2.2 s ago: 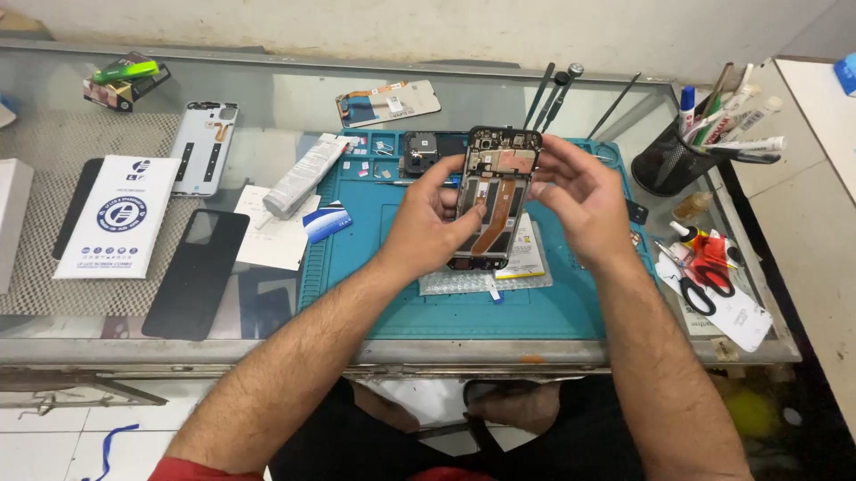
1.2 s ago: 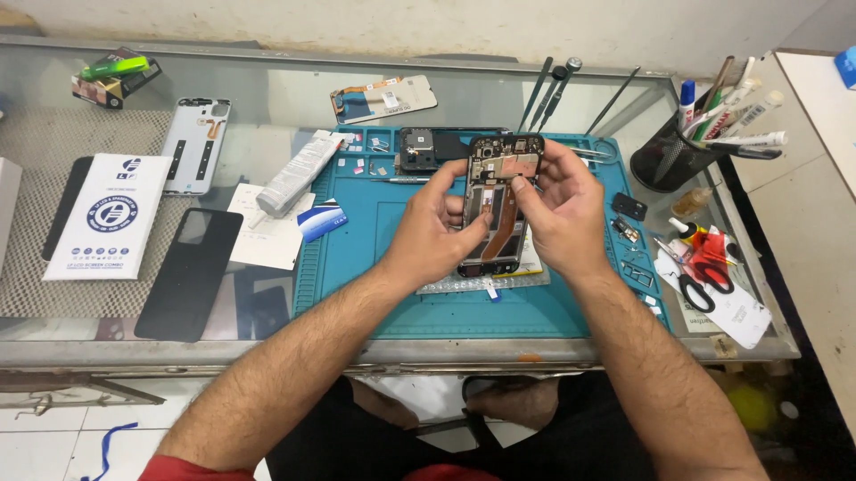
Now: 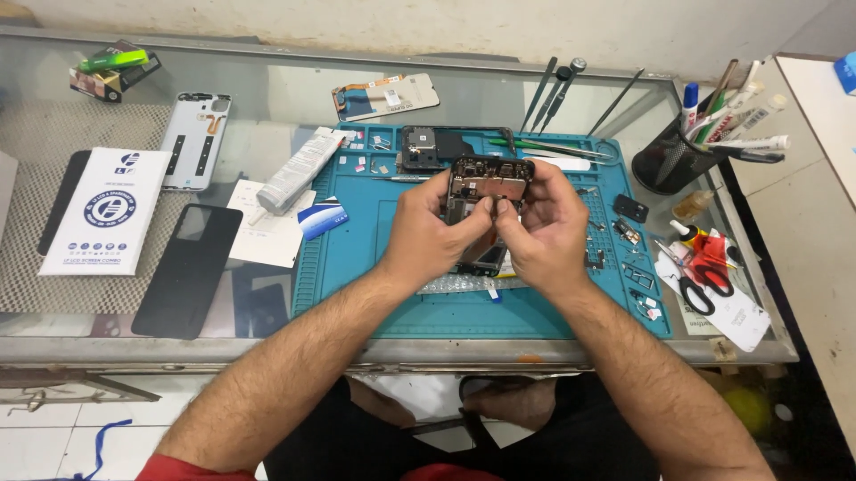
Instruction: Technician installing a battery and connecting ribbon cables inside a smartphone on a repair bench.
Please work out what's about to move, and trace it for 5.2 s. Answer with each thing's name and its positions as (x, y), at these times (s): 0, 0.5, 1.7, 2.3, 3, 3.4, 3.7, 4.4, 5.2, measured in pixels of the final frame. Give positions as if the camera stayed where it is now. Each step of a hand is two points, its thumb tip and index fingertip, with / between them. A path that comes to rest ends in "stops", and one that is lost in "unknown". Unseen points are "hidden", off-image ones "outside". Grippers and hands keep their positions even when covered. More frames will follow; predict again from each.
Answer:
opened smartphone chassis: (486, 214) (490, 206) (459, 164) (480, 167) (482, 168) (481, 168) (481, 168) (482, 175) (476, 172)
white and yellow phone battery: (508, 267) (508, 267) (555, 161) (497, 190) (493, 193) (488, 194) stops
left hand: (493, 199)/(491, 188) (496, 199)/(493, 182) (446, 188)/(443, 140) (468, 210)/(469, 145) (466, 215)/(470, 149) (468, 216)/(470, 148) (468, 216)/(470, 147) (480, 204)/(472, 151) (475, 199)/(463, 148)
right hand: (500, 202)/(511, 163) (506, 182)/(515, 143) (567, 157)/(578, 125) (504, 189)/(510, 156) (507, 187)/(505, 163) (502, 189)/(502, 165) (500, 188)/(501, 166) (495, 184)/(518, 162) (500, 193)/(509, 172)

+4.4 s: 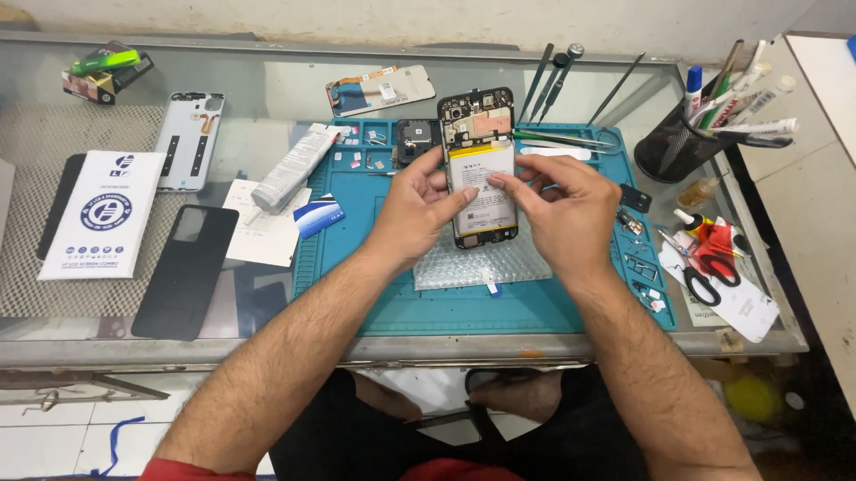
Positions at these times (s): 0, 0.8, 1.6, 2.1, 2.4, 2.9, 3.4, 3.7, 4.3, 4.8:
opened smartphone chassis: (480, 167) (474, 163) (468, 163) (465, 162) (460, 159) (454, 157) (458, 162) (474, 173) (481, 178) (485, 182)
white and yellow phone battery: (483, 188) (478, 183) (473, 181) (469, 180) (464, 178) (458, 176) (458, 181) (472, 194) (476, 201) (478, 204)
left hand: (479, 196)/(470, 142) (473, 191)/(461, 139) (484, 192)/(455, 137) (481, 192)/(448, 139) (476, 187)/(443, 133) (472, 185)/(437, 131) (478, 191)/(442, 134) (490, 198)/(468, 149) (488, 199)/(476, 155) (490, 195)/(483, 167)
right hand: (494, 176)/(517, 152) (500, 185)/(509, 163) (507, 183)/(508, 177) (505, 182)/(504, 184) (504, 184)/(504, 180) (492, 205)/(491, 182) (489, 198)/(494, 173) (502, 181)/(507, 163) (509, 170)/(510, 147) (511, 167)/(510, 142)

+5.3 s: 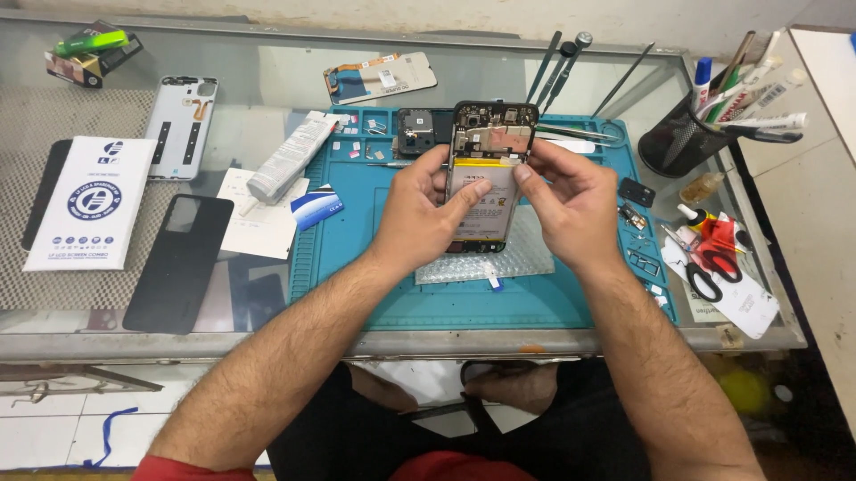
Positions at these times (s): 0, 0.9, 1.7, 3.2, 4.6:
opened smartphone chassis: (488, 175) (485, 177) (488, 177) (466, 177) (480, 186)
white and yellow phone battery: (483, 199) (481, 199) (485, 200) (465, 193) (481, 205)
silver metal tweezers: (572, 131) (572, 131) (572, 131) (561, 127) (567, 220)
left hand: (493, 183)/(486, 158) (490, 190)/(482, 153) (489, 194)/(483, 155) (470, 191)/(455, 141) (493, 193)/(480, 150)
right hand: (517, 167)/(516, 137) (504, 166)/(523, 155) (506, 164)/(516, 161) (602, 136)/(591, 124) (522, 188)/(531, 176)

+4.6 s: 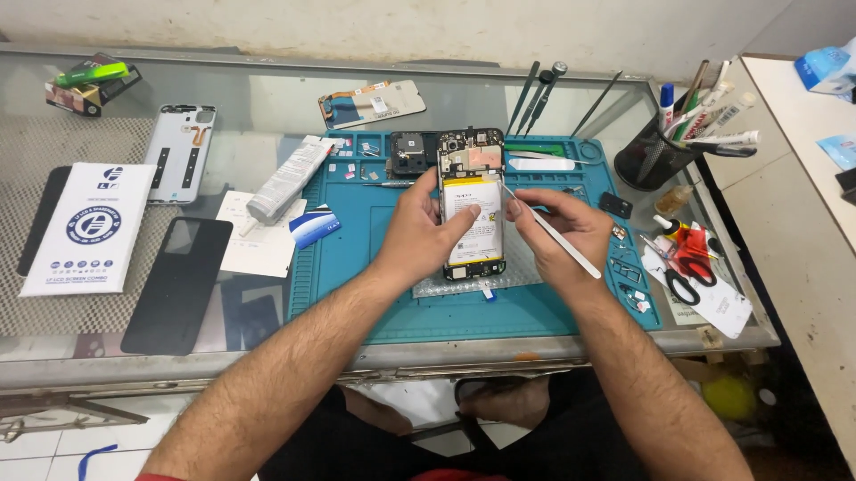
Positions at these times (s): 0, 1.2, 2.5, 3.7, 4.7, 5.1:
silver metal tweezers: (552, 232) (562, 226) (541, 238) (542, 248) (548, 249) (535, 215)
right hand: (510, 204)/(518, 193) (516, 200)/(520, 191) (497, 207)/(506, 197) (507, 206)/(505, 204) (515, 207)/(511, 201) (491, 190)/(503, 187)

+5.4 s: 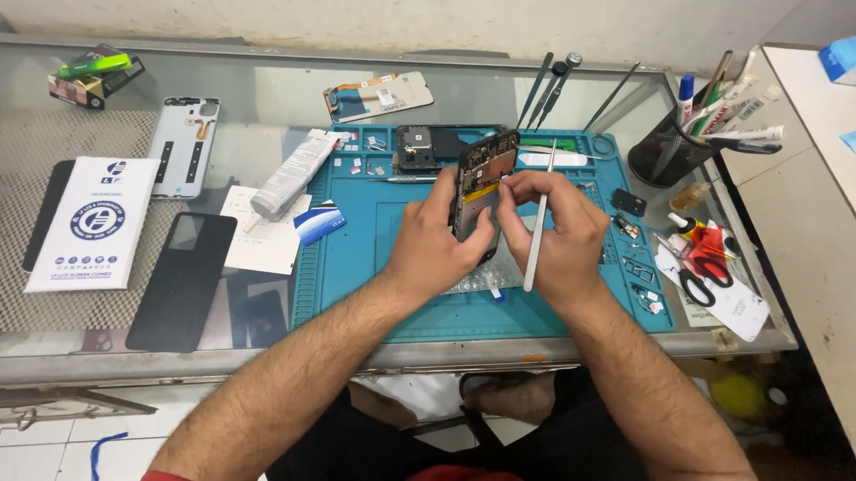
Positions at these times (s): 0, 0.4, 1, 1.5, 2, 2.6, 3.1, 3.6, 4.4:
opened smartphone chassis: (481, 198) (477, 203) (470, 211) (467, 210) (463, 211) (463, 213) (462, 214) (456, 212) (460, 207)
white and yellow phone battery: (477, 216) (474, 223) (466, 231) (463, 230) (461, 231) (462, 232) (461, 233) (456, 228) (462, 223)
silver metal tweezers: (540, 218) (554, 222) (544, 234) (542, 237) (548, 235) (551, 230) (559, 229) (586, 223) (738, 331)
left hand: (484, 210)/(479, 175) (477, 211)/(475, 177) (487, 197)/(477, 182) (483, 198)/(475, 181) (486, 195)/(475, 177) (491, 193)/(476, 182) (488, 198)/(475, 184) (476, 192)/(463, 182) (473, 200)/(454, 173)
right hand: (506, 185)/(515, 192) (508, 191)/(535, 206) (498, 197)/(529, 221) (500, 199)/(533, 227) (500, 199)/(537, 223) (500, 198)/(538, 218) (505, 200)/(547, 213) (531, 191)/(574, 206) (708, 296)/(734, 322)

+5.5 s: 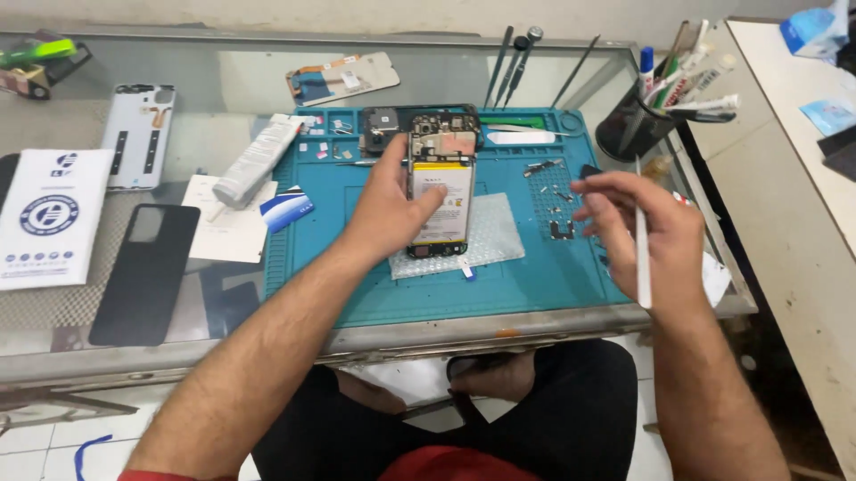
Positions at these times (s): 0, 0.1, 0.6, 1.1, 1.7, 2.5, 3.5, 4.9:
silver metal tweezers: (642, 247) (593, 208) (518, 182) (526, 191) (525, 197) (526, 197) (526, 204) (508, 207)
left hand: (447, 190)/(431, 147) (445, 200)/(426, 141) (446, 185)/(446, 151) (448, 184)/(448, 150) (450, 183)/(449, 154) (451, 178)/(449, 154) (451, 181)/(451, 155) (451, 175)/(439, 152)
right hand: (590, 197)/(582, 187) (538, 162)/(539, 146) (464, 174)/(462, 133) (472, 168)/(465, 148) (472, 167)/(466, 153) (474, 163)/(466, 150) (474, 164)/(467, 146) (461, 174)/(455, 147)

